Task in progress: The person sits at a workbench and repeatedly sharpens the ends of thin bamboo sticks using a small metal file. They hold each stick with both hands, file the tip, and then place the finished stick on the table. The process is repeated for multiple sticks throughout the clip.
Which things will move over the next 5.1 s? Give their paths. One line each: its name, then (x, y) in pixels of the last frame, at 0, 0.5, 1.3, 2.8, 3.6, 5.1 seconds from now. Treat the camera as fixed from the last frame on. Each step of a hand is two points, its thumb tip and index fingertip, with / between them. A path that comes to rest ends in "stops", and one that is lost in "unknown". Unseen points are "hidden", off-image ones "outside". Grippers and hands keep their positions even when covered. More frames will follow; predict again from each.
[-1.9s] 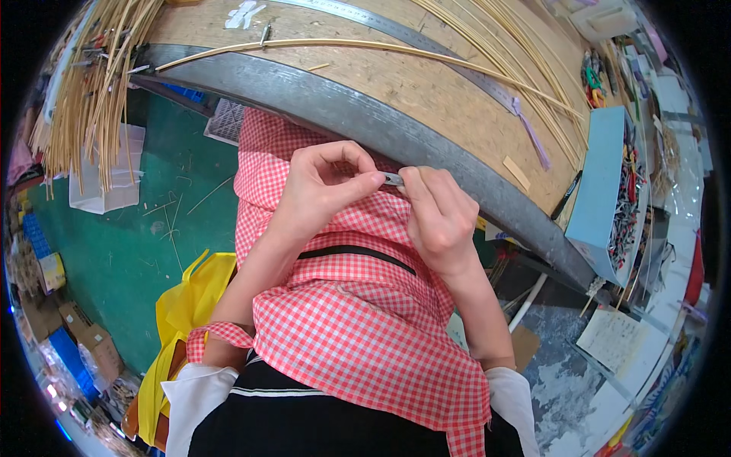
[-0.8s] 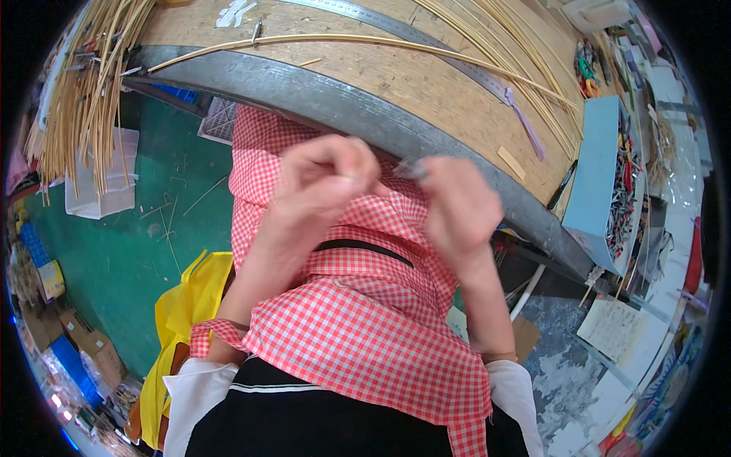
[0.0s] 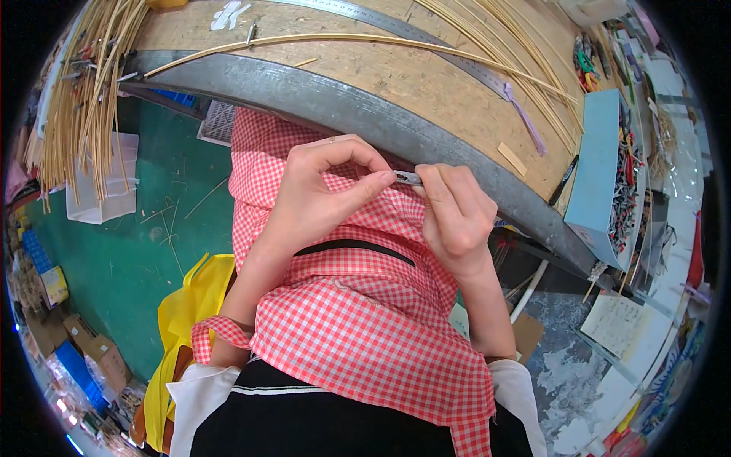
bundle of thin bamboo strips: (363, 38) (363, 38) (363, 38) (404, 132) (379, 164) (376, 125)
small metal alligator clip: (408, 178) (395, 182) (470, 132) hidden (442, 122) (375, 164)
left hand: (381, 182)/(378, 175) (371, 172)/(373, 169) (337, 164)/(331, 161) (354, 158)/(363, 135) (359, 181)/(363, 167) (336, 155)/(337, 148)
right hand: (425, 191)/(426, 167) (408, 197)/(409, 177) (473, 147)/(479, 129) (448, 125)/(439, 112) (412, 156)/(408, 149) (380, 175)/(368, 163)

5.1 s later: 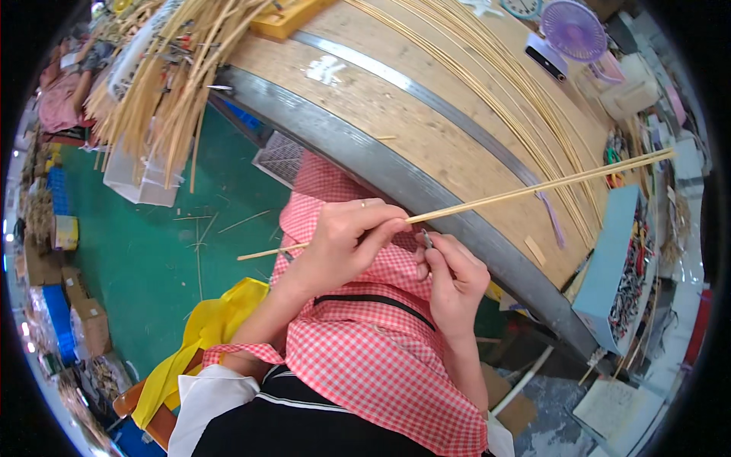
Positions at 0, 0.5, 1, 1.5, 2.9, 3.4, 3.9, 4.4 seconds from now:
bundle of thin bamboo strips: (440, 213) (442, 231) (439, 231) (450, 234) (451, 265) (439, 272) (381, 209) (383, 210)
left hand: (400, 226)/(402, 220) (412, 236)/(414, 232) (403, 235)/(408, 230) (410, 241)/(412, 234) (406, 263)/(412, 255) (398, 266)/(397, 270) (369, 224)/(364, 229) (372, 223)/(368, 229)
right hand: (428, 249)/(421, 237) (428, 250)/(429, 236) (426, 249)/(424, 236) (435, 255)/(437, 239) (479, 266)/(479, 256) (452, 286)/(453, 277) (606, 310)/(609, 310) (632, 303)/(634, 300)

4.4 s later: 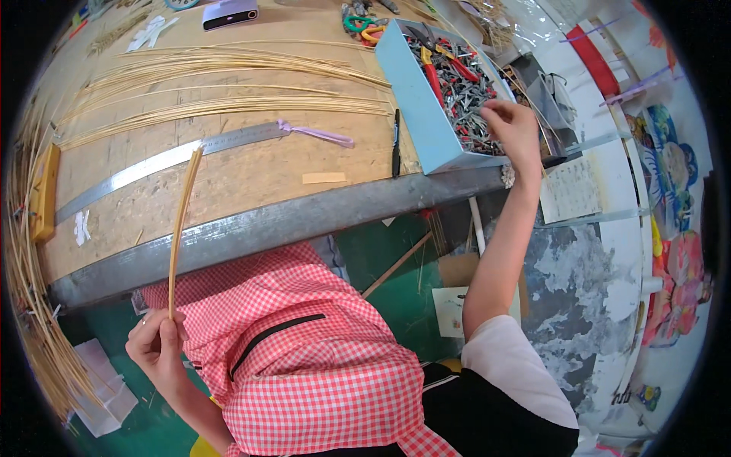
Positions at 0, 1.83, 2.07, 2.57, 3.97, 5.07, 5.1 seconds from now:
bundle of thin bamboo strips: (172, 295) (228, 297) (274, 271) (206, 262) hidden hidden hidden
small metal alligator clip: hidden hidden (271, 303) (192, 290) hidden hidden hidden
small metal alligator clip: (481, 111) (254, 288) (367, 174) (350, 198) hidden hidden hidden
left hand: (171, 315)/(179, 317) (214, 306)/(216, 292) (148, 312)/(151, 299) (137, 325)/(124, 310) unknown
right hand: (486, 112)/(486, 107) (261, 248)/(252, 242) (375, 138)/(358, 142) (500, 111)/(489, 102) (328, 77)/(329, 70) (378, 164)/(381, 162) (371, 178)/(375, 175)

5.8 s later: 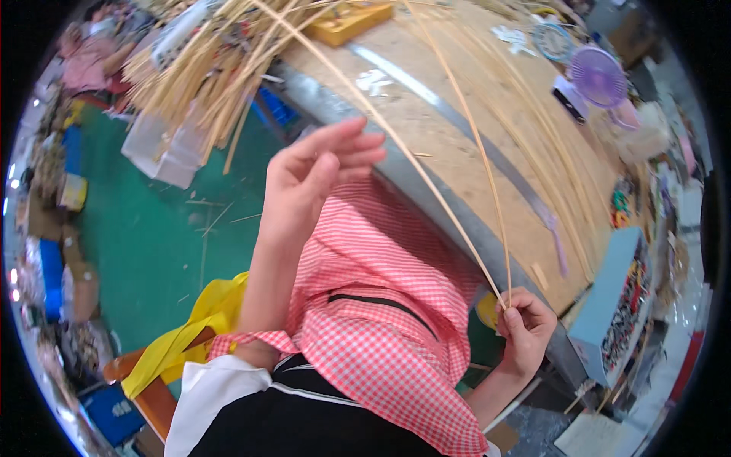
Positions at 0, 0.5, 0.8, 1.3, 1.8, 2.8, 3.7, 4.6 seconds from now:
bundle of thin bamboo strips: (383, 123) (307, 154) (322, 155) (333, 158) (333, 159) (354, 194) (369, 174) (542, 232)
left hand: (334, 152)/(356, 121) (284, 141)/(299, 133) (312, 146)/(324, 145) (337, 157)/(347, 148) (333, 157)/(345, 156) (335, 170)/(346, 163) (383, 185)/(391, 181) (509, 236)/(531, 207)
right hand: (506, 310)/(508, 308) (484, 304)/(485, 300) (506, 289)/(505, 287) (496, 290)/(496, 286) (477, 298)/(478, 290) (577, 226)/(577, 225) (463, 292)/(468, 291) (561, 207)/(559, 196)

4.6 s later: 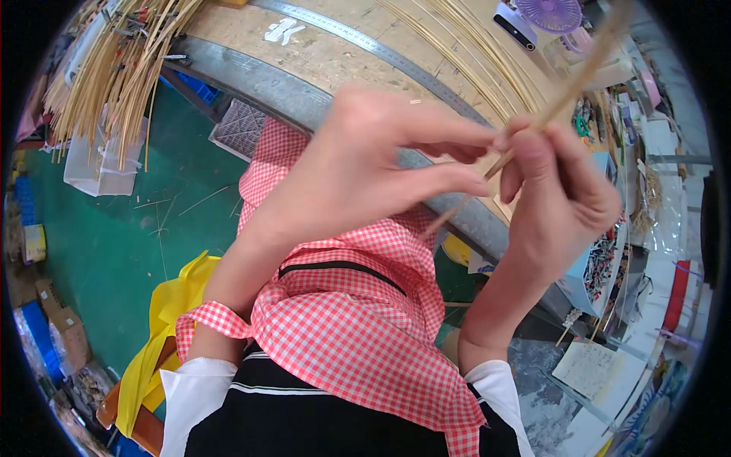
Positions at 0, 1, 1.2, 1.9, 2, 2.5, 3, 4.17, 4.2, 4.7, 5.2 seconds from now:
bundle of thin bamboo strips: (503, 162) (476, 124) (466, 123) (405, 28) (414, 32) (395, 29) (451, 65) (493, 137) (493, 138) (499, 161) (475, 183)
small metal alligator clip: hidden hidden hidden hidden hidden hidden (452, 180) (422, 182) (421, 183) (411, 196) (317, 223)
left hand: (460, 171)/(484, 133) (438, 142)/(447, 122) (412, 141)/(414, 128) (295, 131)/(304, 123) (302, 132)/(312, 125) (296, 132)/(306, 128) (339, 153)/(346, 149) (376, 189)/(386, 183) (377, 190)/(386, 183) (373, 200)/(381, 198) (338, 179)/(353, 143)
right hand: (524, 129)/(519, 116) (487, 112)/(489, 121) (461, 124)/(455, 134) (579, 246)/(582, 241) (582, 249)/(585, 246) (601, 228)/(602, 226) (456, 190)/(445, 169) (426, 189)/(417, 171) (426, 189)/(417, 171) (464, 184)/(460, 158) (396, 189)/(387, 184)

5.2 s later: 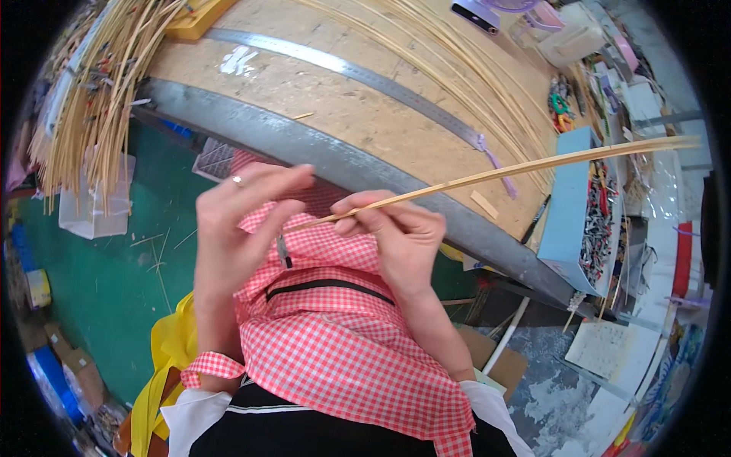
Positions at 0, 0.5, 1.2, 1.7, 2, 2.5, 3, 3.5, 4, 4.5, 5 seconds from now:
bundle of thin bamboo strips: (440, 187) (392, 202) (415, 236) (342, 146) (345, 149) (361, 180) (377, 192) (371, 196) (370, 200) (381, 209) (377, 220)
small metal alligator clip: (283, 250) hidden hidden hidden hidden hidden (223, 261) (224, 260) (227, 261) (223, 259) hidden
metal alligator clip with red tip: hidden hidden hidden hidden (586, 236) (455, 214) (419, 219) (387, 212) (375, 212) (372, 228) hidden
left hand: (298, 205)/(305, 167) (325, 228)/(333, 213) (333, 240)/(335, 246) (282, 192)/(288, 201) (289, 193)/(294, 201) (311, 201)/(318, 203) (334, 205)/(339, 204) (341, 206)/(342, 200) (344, 211)/(344, 203) (341, 219)/(341, 217) (347, 232)/(359, 207)
right hand: (358, 206)/(348, 202) (405, 211)/(406, 189) (383, 250)/(383, 237) (586, 231)/(589, 230) (587, 235)/(590, 236) (468, 219)/(472, 210) (421, 229)/(412, 204) (387, 224)/(382, 205) (380, 222)/(375, 203) (401, 218)/(402, 192) (334, 231)/(330, 225)

